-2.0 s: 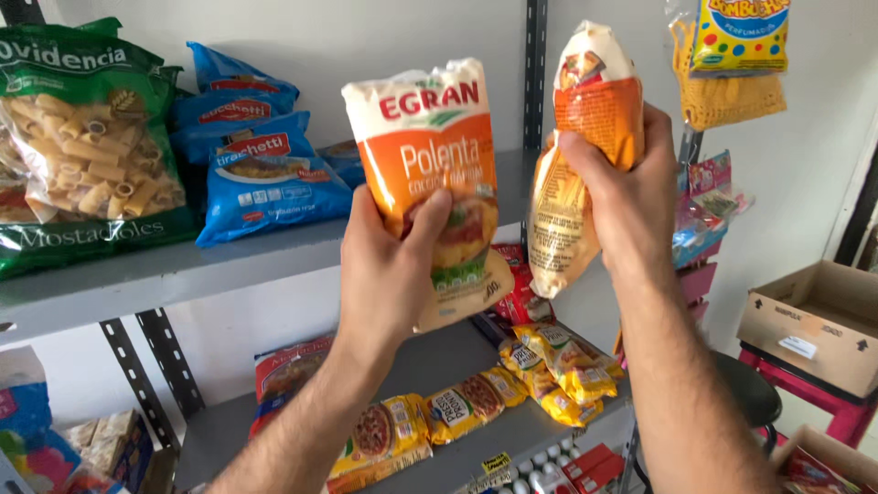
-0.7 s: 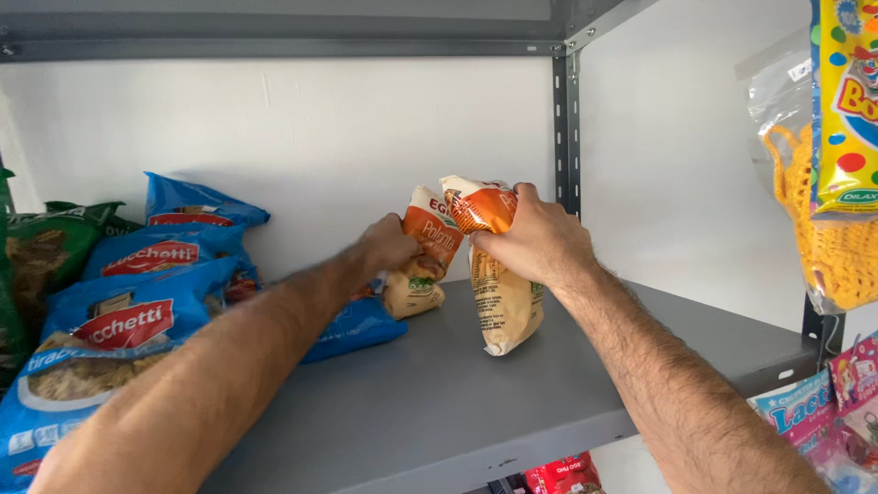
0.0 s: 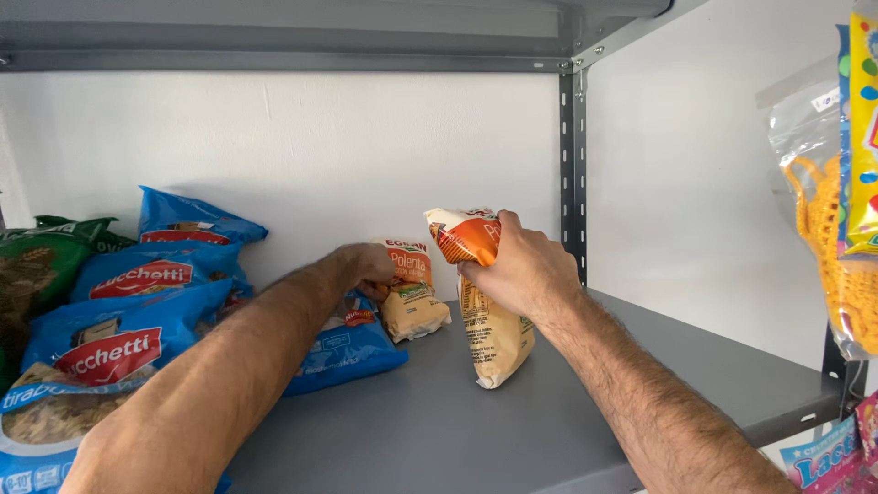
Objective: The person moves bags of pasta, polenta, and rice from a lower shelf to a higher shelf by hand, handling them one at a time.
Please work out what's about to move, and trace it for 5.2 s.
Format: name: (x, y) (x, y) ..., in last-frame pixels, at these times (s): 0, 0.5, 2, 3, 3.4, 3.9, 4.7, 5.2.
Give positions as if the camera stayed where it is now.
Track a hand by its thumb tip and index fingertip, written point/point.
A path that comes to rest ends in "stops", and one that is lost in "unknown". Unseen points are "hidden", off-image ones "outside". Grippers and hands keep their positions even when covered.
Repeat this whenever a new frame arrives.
orange Egran polenta bag: (487, 295) (472, 285) (418, 311) (427, 315) stops
left hand: (386, 272)/(384, 266) (420, 184)/(415, 225) (402, 343)/(399, 324) outside outside outside outside outside
right hand: (464, 263)/(504, 223) (444, 257)/(486, 212) (415, 351)/(399, 280) outside outside outside outside outside

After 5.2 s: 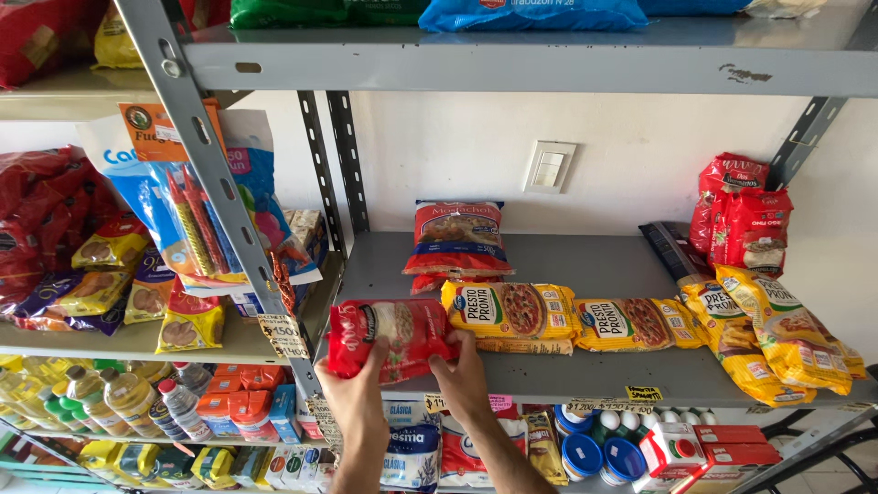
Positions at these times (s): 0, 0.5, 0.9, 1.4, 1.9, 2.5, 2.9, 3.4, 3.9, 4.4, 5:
red rice bag: (391, 338) (427, 376) (627, 357) hidden outside outside outside outside outside outside outside
red rice bag: (398, 373) (440, 356) (492, 335) outside outside outside (836, 0) outside outside stops
left hand: (384, 345)/(347, 345) (400, 368)/(353, 363) (587, 399)/(517, 306) outside outside outside outside outside/(781, 7) outside outside outside
right hand: (429, 357)/(439, 346) (487, 395)/(471, 327) (617, 387)/(585, 335) outside outside outside outside outside outside outside outside

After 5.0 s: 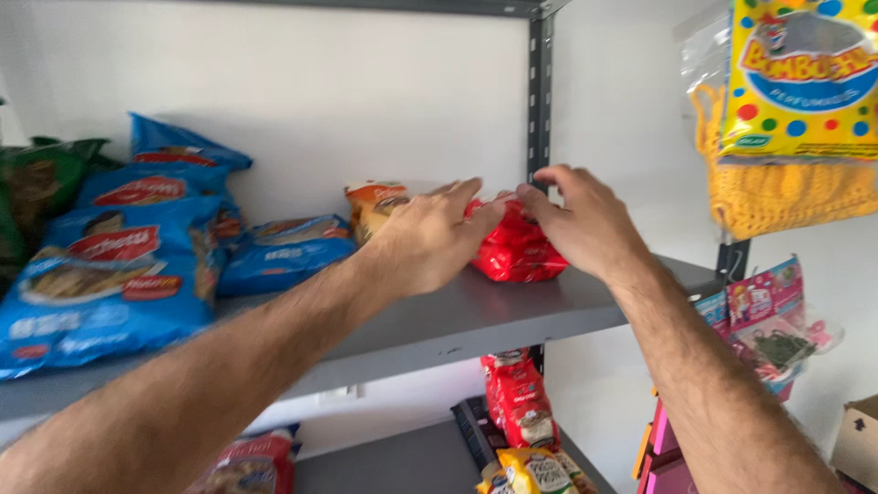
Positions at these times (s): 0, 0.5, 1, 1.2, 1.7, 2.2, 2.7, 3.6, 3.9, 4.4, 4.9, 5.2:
red rice bag: (514, 222) (514, 222) (514, 222) (514, 222) (514, 222) (514, 222) (514, 222) (514, 222) (495, 218) (508, 206) (542, 203) (542, 204)
red rice bag: (519, 261) (519, 261) (519, 261) (519, 261) (519, 261) (519, 261) (519, 261) (519, 261) (476, 251) (488, 238) (507, 232) (506, 233)
yellow Presto Pronta polenta bag: outside outside outside outside outside outside outside (301, 237) (332, 140) (436, 151) (457, 178) (458, 184)
left hand: (500, 214)/(472, 199) outside outside outside outside outside outside (297, 235)/(245, 200) (328, 117)/(284, 95) (436, 141)/(399, 107) (452, 156)/(425, 134) (456, 162)/(425, 138)
right hand: (520, 191)/(537, 184) (489, 372)/(484, 353) outside outside outside outside outside (479, 320)/(509, 266) (484, 238)/(516, 175) (492, 255)/(506, 197) (514, 253)/(522, 195) (517, 250)/(524, 195)

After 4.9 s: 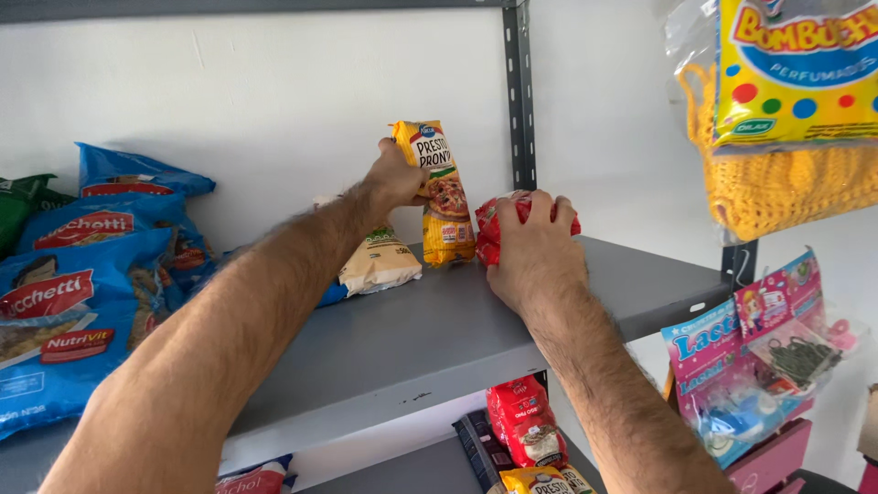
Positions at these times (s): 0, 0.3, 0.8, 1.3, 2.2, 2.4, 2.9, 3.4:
red rice bag: (525, 217) (525, 219) (525, 220) (521, 220) (515, 228) (515, 224) (512, 223) (513, 242)
red rice bag: (490, 251) (488, 253) (488, 254) (484, 255) (479, 264) (479, 260) (475, 255) (500, 286)
yellow Presto Pronta polenta bag: (436, 192) (437, 200) (440, 210) (411, 195) (404, 206) (406, 211) (425, 239) (406, 270)
left hand: (429, 170)/(399, 148) (432, 177)/(399, 153) (435, 190)/(415, 163) (395, 176)/(381, 155) (372, 185)/(360, 178) (392, 202)/(379, 182) (431, 250)/(425, 250) (445, 478)/(447, 471)
right hand: (499, 276)/(503, 211) (501, 273)/(504, 211) (497, 271)/(505, 212) (492, 269)/(494, 214) (476, 282)/(496, 215) (476, 266)/(493, 220) (471, 267)/(487, 210) (478, 297)/(482, 270)

